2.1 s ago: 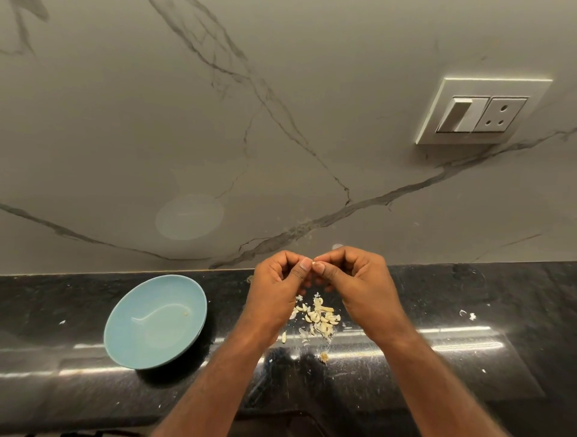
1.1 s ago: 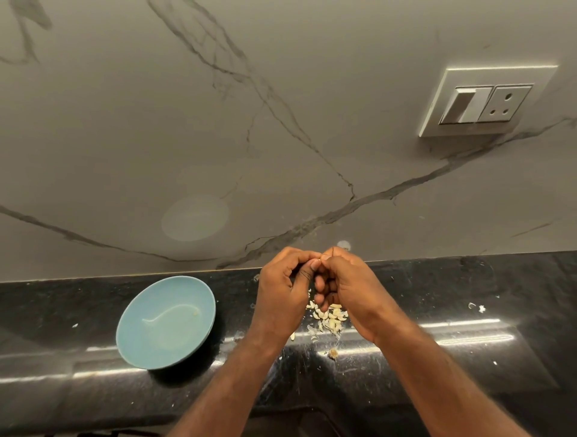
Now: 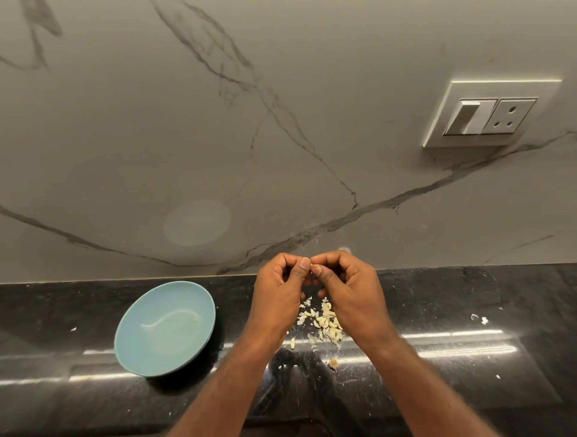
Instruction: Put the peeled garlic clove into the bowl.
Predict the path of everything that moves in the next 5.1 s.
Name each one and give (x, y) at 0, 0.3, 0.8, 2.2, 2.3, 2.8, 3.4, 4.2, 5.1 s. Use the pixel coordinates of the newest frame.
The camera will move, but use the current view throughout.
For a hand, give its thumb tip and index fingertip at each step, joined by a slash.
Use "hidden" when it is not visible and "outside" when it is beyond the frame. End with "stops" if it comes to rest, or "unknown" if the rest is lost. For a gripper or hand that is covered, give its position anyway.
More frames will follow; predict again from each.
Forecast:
small garlic clove: (311, 265) (314, 262) (317, 260) (320, 265) (319, 264) (319, 265) (316, 267) (324, 269) (320, 266)
left hand: (306, 259)/(312, 266) (308, 265)/(313, 258) (311, 263)/(318, 262) (314, 263)/(321, 266) (315, 262)/(321, 265) (314, 266)/(320, 270) (308, 260)/(313, 264) (301, 270)/(305, 248) (298, 272)/(312, 260)
right hand: (313, 267)/(308, 263) (318, 264)/(315, 262) (320, 266)/(315, 254) (319, 272)/(312, 258) (320, 271)/(312, 257) (317, 273)/(315, 257) (325, 270)/(319, 262) stops

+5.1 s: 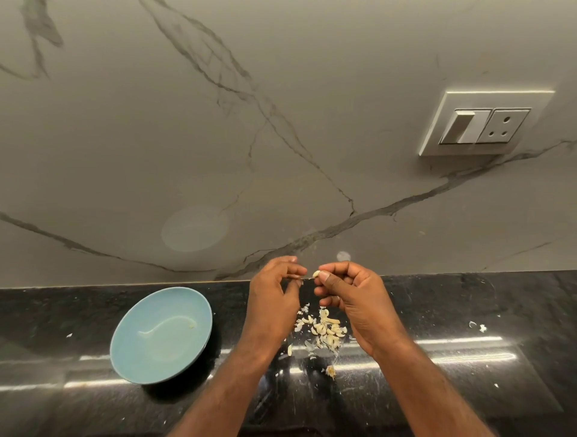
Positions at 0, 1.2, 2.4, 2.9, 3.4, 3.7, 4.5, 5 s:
left hand: (295, 279)/(309, 268) (317, 276)/(319, 273) (304, 265)/(311, 272) (313, 275)/(310, 286) (315, 263)/(315, 288) (312, 259)/(317, 283) (310, 262)/(310, 282) (305, 264)/(311, 268)
right hand: (320, 276)/(319, 271) (321, 276)/(318, 271) (326, 264)/(318, 267) (318, 268)/(312, 288) (317, 263)/(317, 283) (320, 268)/(317, 278) (322, 273)/(321, 286) (340, 264)/(332, 260)

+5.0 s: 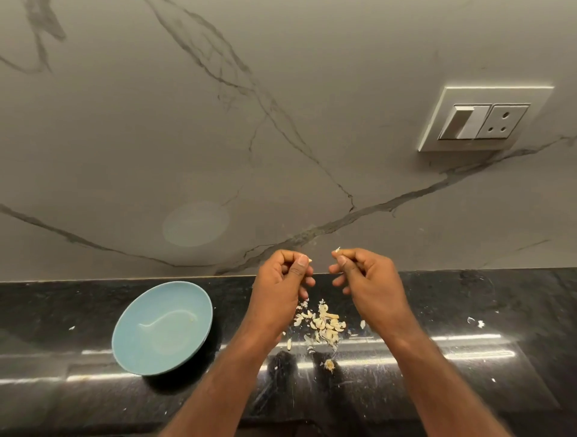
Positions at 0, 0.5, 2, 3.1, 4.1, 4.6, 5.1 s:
small garlic clove: (310, 260) (315, 269) (176, 312) stops
slender garlic clove: (289, 343) (289, 343) hidden hidden (321, 315) (321, 315) (300, 303)
left hand: (304, 258)/(309, 262) (313, 273)/(311, 268) (247, 330)/(257, 342) (291, 335)/(289, 338) (313, 314)/(317, 316) (306, 308)/(313, 307) (297, 296)/(302, 299)
right hand: (339, 258)/(330, 254) (319, 272)/(313, 262) (256, 301)/(242, 299) (331, 365)/(326, 364) (320, 314)/(316, 317) (321, 319)/(315, 307) (303, 303)/(301, 298)

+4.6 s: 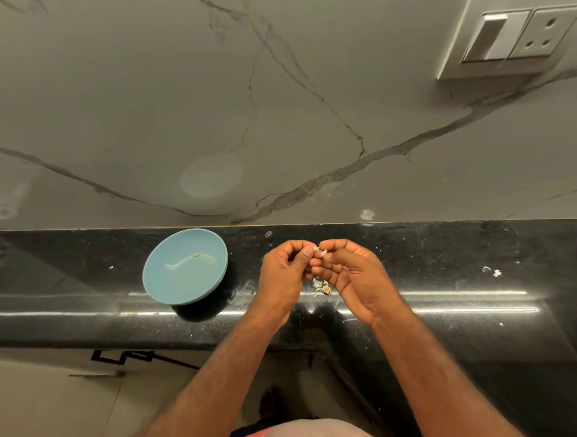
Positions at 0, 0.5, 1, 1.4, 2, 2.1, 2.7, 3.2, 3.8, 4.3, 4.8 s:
slender garlic clove: (319, 250) (305, 240) (295, 235) (302, 230) (310, 231) (305, 234) (306, 239) (307, 234) (311, 237) (311, 234) (312, 231)
left hand: (310, 248)/(316, 248) (300, 237)/(306, 241) (296, 236)/(297, 242) (307, 230)/(304, 234) (312, 232)/(309, 237) (306, 236)/(304, 240) (308, 241)/(305, 242) (306, 234)/(308, 237) (315, 238)/(315, 242) (296, 233)/(299, 236) (294, 236)/(303, 229)
right hand: (323, 258)/(317, 247) (306, 242)/(304, 238) (295, 237)/(292, 236) (305, 232)/(298, 231) (311, 234)/(310, 231) (306, 238)/(306, 233) (305, 245)/(304, 236) (308, 237)/(307, 229) (311, 243)/(313, 239) (311, 238)/(316, 233) (312, 236)/(308, 227)

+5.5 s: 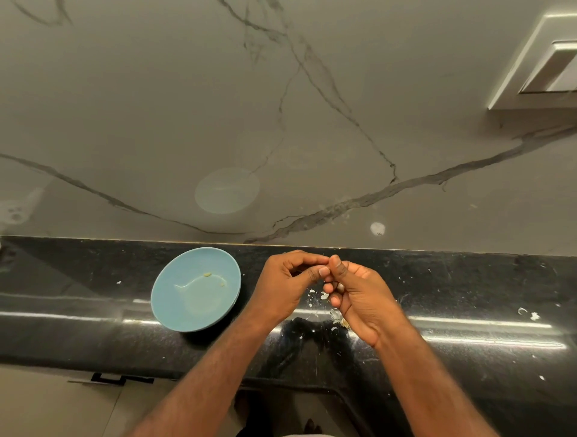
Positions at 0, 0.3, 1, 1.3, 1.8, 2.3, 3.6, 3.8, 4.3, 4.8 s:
slender garlic clove: hidden hidden (326, 262) (323, 265) (321, 265) (321, 264) (324, 272) (325, 273) (337, 286) (332, 267)
left hand: (324, 268)/(330, 258) (325, 268)/(329, 263) (322, 262)/(325, 264) (319, 265)/(323, 269) (323, 266)/(322, 272) (323, 265)/(320, 271) (276, 295)/(285, 299) (288, 279)/(290, 299) (337, 284)/(335, 277) (327, 266)/(330, 266)
right hand: (330, 259)/(319, 270) (330, 261)/(322, 272) (328, 267)/(322, 264) (326, 267)/(322, 265) (324, 267)/(322, 266) (324, 266)/(317, 265) (258, 250)/(258, 258) (321, 254)/(310, 260) (369, 244)/(322, 254) (335, 273)/(328, 271)

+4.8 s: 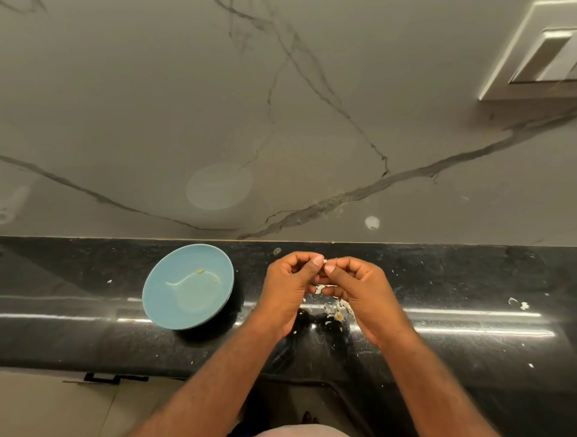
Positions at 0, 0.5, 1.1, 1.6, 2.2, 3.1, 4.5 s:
slender garlic clove: (325, 261) (324, 263) (327, 263) (327, 261) (330, 260) (333, 253) (325, 255)
left hand: (320, 261)/(323, 260) (320, 263)/(324, 257) (321, 265)/(328, 258) (322, 264)/(328, 256) (326, 263)/(330, 254) (326, 256)/(330, 246) (320, 256)/(327, 256)
right hand: (328, 268)/(321, 266) (325, 264)/(322, 267) (327, 265)/(326, 268) (326, 265)/(327, 267) (328, 263)/(328, 266) (334, 255)/(333, 255) (326, 257)/(323, 266)

